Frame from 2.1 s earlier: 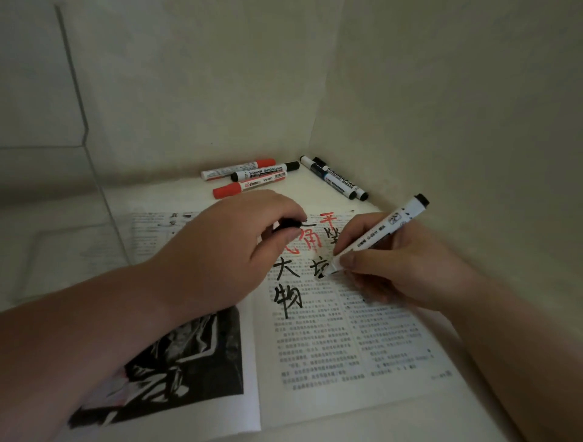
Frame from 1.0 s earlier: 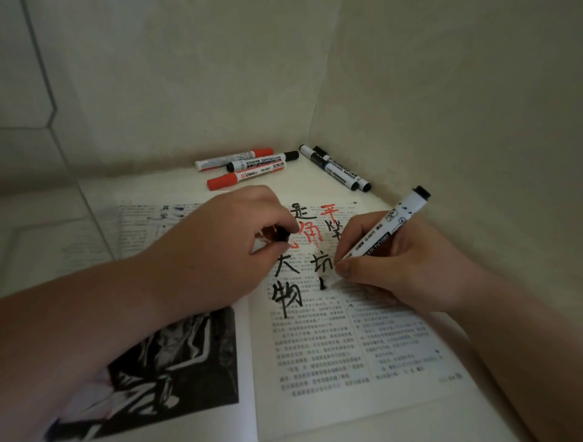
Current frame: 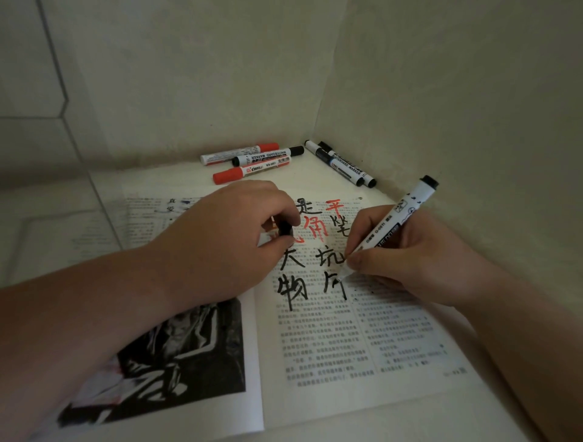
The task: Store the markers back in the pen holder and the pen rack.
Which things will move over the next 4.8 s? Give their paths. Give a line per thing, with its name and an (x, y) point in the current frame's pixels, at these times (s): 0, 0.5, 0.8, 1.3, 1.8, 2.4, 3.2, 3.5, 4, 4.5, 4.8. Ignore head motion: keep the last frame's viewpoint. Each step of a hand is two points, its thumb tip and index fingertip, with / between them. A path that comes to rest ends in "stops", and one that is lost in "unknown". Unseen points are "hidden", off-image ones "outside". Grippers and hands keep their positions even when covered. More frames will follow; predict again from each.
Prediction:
black whiteboard marker: (390, 226) (399, 216) (396, 217) (405, 215) (407, 216) (421, 197) (337, 215) (333, 215) (313, 216) (310, 196) (321, 144)
black marker cap: (284, 228) (286, 243) (287, 244) (286, 236) (290, 232) (308, 232) (312, 268) (309, 264) (302, 257) (295, 249) (284, 200)
left hand: (295, 235)/(302, 222) (298, 243)/(305, 222) (303, 241)/(312, 235) (302, 241)/(294, 233) (312, 235)/(310, 228) (320, 236)/(297, 229) (333, 281)/(310, 234) (329, 276)/(313, 235) (326, 277)/(314, 232) (313, 258)/(299, 234) (285, 203)/(280, 188)
right hand: (347, 262)/(356, 264) (346, 249)/(363, 252) (350, 254)/(363, 255) (362, 253)/(370, 254) (369, 258)/(378, 257) (368, 230)/(373, 215) (313, 238)/(311, 238) (305, 245)/(305, 241) (300, 246)/(298, 249) (327, 193)/(358, 124) (322, 109)/(360, 39)

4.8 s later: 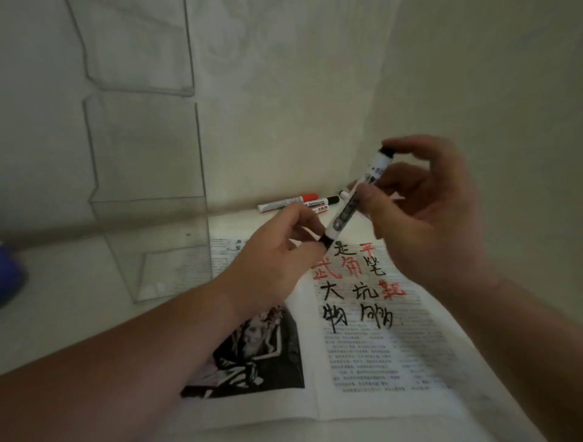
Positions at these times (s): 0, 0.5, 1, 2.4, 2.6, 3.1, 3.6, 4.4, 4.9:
black whiteboard marker: (355, 200) (189, 175) (167, 241) stops
red whiteboard marker: (312, 211) (312, 211) (312, 211) (374, 238) (386, 235) (447, 269) (445, 269) (444, 277) (448, 272)
black marker cap: (325, 242) (178, 227) (196, 272) stops
red marker cap: (278, 221) (278, 221) (278, 221) hidden (332, 257) (340, 277) (342, 281) (339, 286) (338, 285)
left hand: (331, 246)/(326, 235) (301, 242)/(298, 250) (304, 249)/(304, 252) (362, 249)/(367, 255) (370, 252)/(369, 229) (362, 282)/(368, 267) (358, 287)/(364, 277) (364, 297)/(370, 268) (361, 293)/(361, 278)
right hand: (359, 185)/(384, 147) (177, 128)/(176, 107) (307, 213)/(287, 207) (364, 231)/(363, 243) (379, 225)/(385, 234) (417, 283)/(421, 277) (412, 286)/(412, 285) (407, 297)/(413, 296) (410, 294)/(419, 294)

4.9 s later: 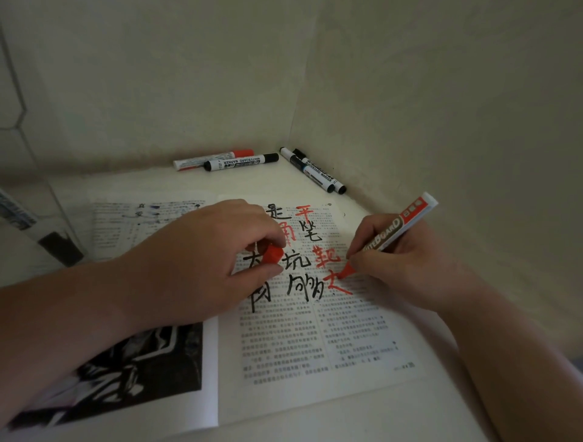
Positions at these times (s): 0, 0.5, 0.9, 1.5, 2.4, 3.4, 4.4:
red whiteboard marker: (387, 236) (392, 230) (392, 233) (349, 174) (289, 201) outside outside
red marker cap: (271, 254) (273, 256) (275, 256) (276, 249) (272, 247) (103, 55) hidden
left hand: (285, 266)/(289, 248) (282, 270)/(291, 247) (283, 269)/(293, 244) (282, 257)/(290, 196) (279, 257)/(281, 197) (169, 162)/(172, 130) (183, 167)/(176, 109)
right hand: (346, 262)/(353, 262) (356, 255)/(359, 258) (350, 263)/(359, 267) (314, 180)/(313, 199) (252, 220)/(258, 219) outside (233, 169)/(233, 166)

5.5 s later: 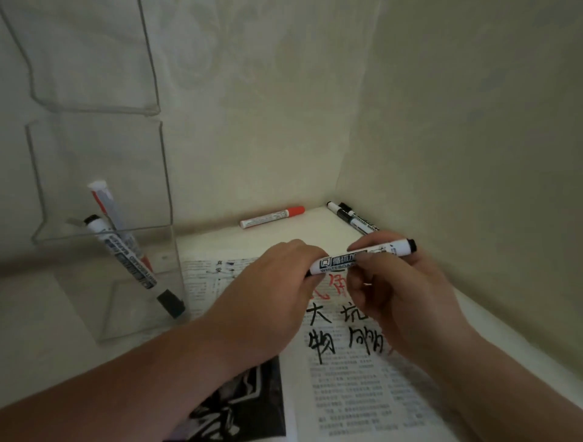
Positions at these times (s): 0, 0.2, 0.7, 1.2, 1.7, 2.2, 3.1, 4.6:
black whiteboard marker: (355, 258) (360, 260) (358, 270) (399, 267) (394, 319) (384, 325) (384, 325) (386, 329)
black marker cap: hidden hidden hidden (299, 257) (313, 285) (308, 282) (320, 290) (317, 302)
left hand: (322, 268)/(331, 261) (327, 274)/(341, 250) (346, 282)/(351, 277) (307, 269)/(318, 248) (333, 306)/(338, 294) (327, 302)/(333, 298) (334, 311)/(335, 297) (315, 315)/(341, 294)
right hand: (354, 260)/(354, 260) (358, 259)/(355, 259) (340, 264)/(345, 275) (364, 277)/(359, 280) (343, 349)/(351, 340) (337, 345)/(344, 349) (339, 347)/(353, 355) (341, 364)/(353, 368)

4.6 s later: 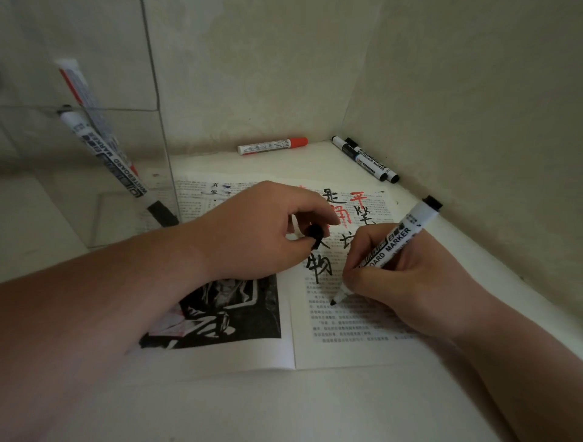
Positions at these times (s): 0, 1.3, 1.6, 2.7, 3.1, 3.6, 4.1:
black whiteboard marker: (389, 247) (391, 150) (378, 157) (327, 183) (340, 147) hidden hidden
black marker cap: (314, 234) (320, 237) (314, 230) (315, 234) (311, 218) hidden hidden
left hand: (313, 237)/(343, 217) (330, 250)/(344, 198) (328, 242)/(328, 209) (329, 239)/(323, 222) (348, 196)/(323, 200) unknown
right hand: (338, 280)/(350, 283) (360, 170)/(361, 191) (343, 165)/(354, 177) (317, 181)/(333, 129) (347, 103)/(368, 67) unknown

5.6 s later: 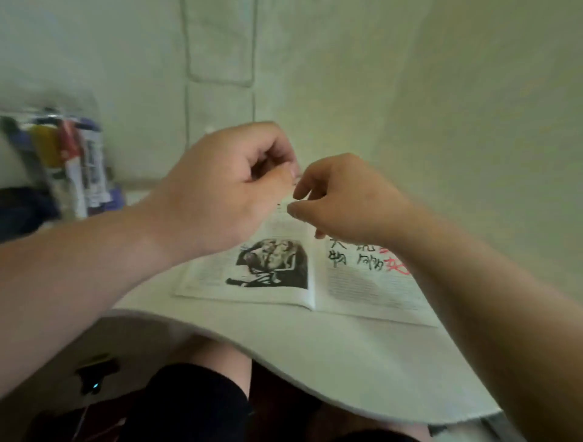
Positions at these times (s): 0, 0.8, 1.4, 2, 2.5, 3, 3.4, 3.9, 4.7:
black and white marker with green band: (368, 176) (368, 176) (364, 158) (355, 176) (356, 180) (397, 191) (376, 194) (378, 202) (358, 209)
left hand: (295, 165)/(291, 178) (336, 208)/(321, 214) (333, 206)/(332, 187) (341, 197)/(351, 196) (344, 203)/(351, 204) (344, 234)/(344, 219) (340, 269)/(354, 230) (327, 270)/(344, 221) (316, 254)/(343, 216)
right hand: (292, 203)/(297, 201) (388, 192)/(388, 188) (378, 172)/(377, 171) (371, 171)/(367, 181) (354, 187)/(351, 196) (394, 184)/(409, 195) (363, 219)/(364, 215) (368, 226)/(369, 224) (341, 241)/(343, 239)

